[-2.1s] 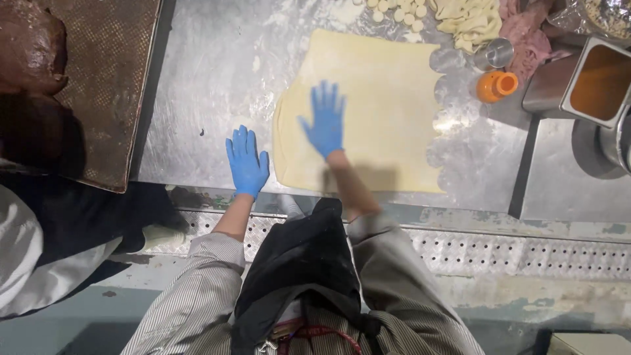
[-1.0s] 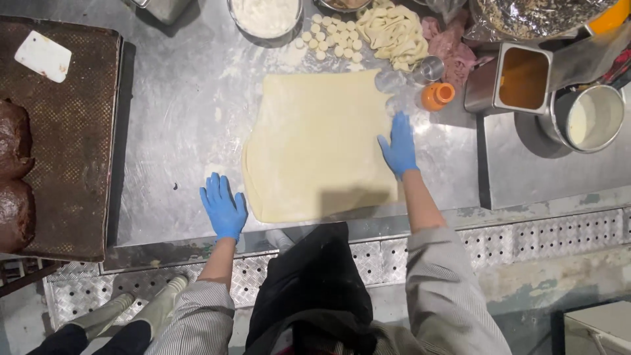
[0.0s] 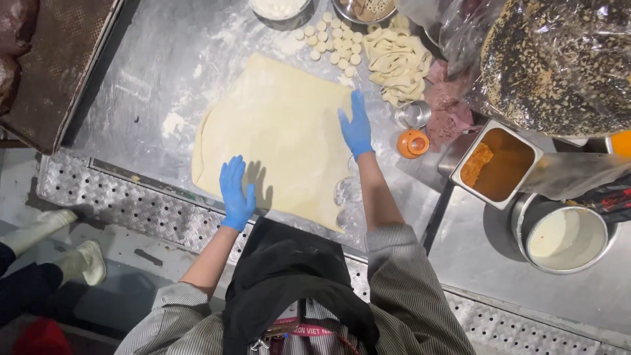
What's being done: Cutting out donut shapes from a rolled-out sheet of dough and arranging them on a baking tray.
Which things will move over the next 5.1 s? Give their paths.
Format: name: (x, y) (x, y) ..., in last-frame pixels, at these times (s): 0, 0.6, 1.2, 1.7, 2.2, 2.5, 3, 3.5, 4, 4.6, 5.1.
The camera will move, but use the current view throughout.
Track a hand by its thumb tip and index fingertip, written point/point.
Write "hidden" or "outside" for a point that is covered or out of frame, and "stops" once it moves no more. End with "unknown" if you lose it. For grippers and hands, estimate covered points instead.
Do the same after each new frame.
orange donut cutter: (412, 144) (360, 119) (325, 92) hidden hidden hidden (340, 120) hidden hidden hidden (335, 144)
left hand: (251, 181)/(242, 160) (330, 121)/(316, 79) (333, 113)/(317, 81) (353, 111)/(345, 103) (360, 103)/(347, 99) (360, 107)/(355, 102) (342, 141)/(332, 106) (360, 149)/(360, 133) (367, 148)/(350, 140) (355, 145)/(356, 133) (331, 160)/(331, 127)
right hand: (341, 110)/(355, 88) (360, 119)/(376, 112) (344, 118)/(358, 97) (322, 92)/(328, 89) (326, 94)/(322, 90) (333, 100)/(337, 91) (335, 138)/(347, 132) (337, 122)/(340, 106) (317, 128)/(330, 126) (354, 129)/(355, 127) (325, 153)/(354, 141)

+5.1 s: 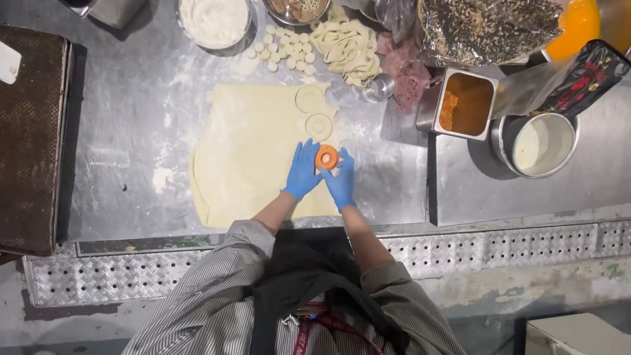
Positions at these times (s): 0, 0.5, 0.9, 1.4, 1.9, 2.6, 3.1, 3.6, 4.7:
orange donut cutter: (326, 158) hidden hidden hidden (371, 157) (321, 174) hidden hidden (283, 99)
left hand: (326, 172)/(317, 143) (355, 171)/(359, 145) (372, 166)/(352, 165) (369, 162)/(351, 161) (328, 180)/(314, 151) (321, 189)/(315, 160) (351, 176)/(339, 175) (344, 189)/(335, 185) (292, 112)/(271, 86)
right hand: (319, 169)/(342, 149) (313, 159)/(318, 146) (315, 148)/(324, 143) (316, 148)/(325, 145) (373, 155)/(384, 152) (330, 187)/(332, 180) (314, 168)/(320, 155) (330, 164)/(334, 153) (300, 113)/(304, 87)

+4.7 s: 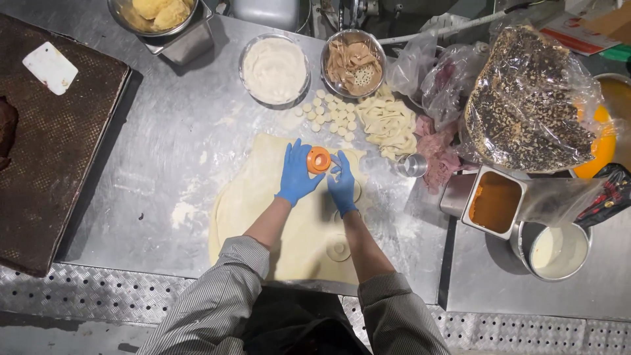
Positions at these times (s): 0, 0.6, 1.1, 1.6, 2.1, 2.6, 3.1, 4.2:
orange donut cutter: (317, 160) hidden hidden (346, 154) (298, 148) hidden hidden (324, 188)
left hand: (324, 175)/(310, 147) (349, 168)/(338, 170) (354, 176)/(340, 172) (317, 165)/(308, 140) (304, 163)/(290, 134) (330, 155)/(327, 143) (323, 154)/(310, 156) (331, 200)/(316, 170)
right hand: (330, 175)/(339, 151) (311, 154)/(319, 147) (316, 154)/(313, 149) (355, 149)/(359, 147) (302, 161)/(317, 139) (292, 145)/(295, 129) (297, 139)/(302, 128) (319, 194)/(342, 178)

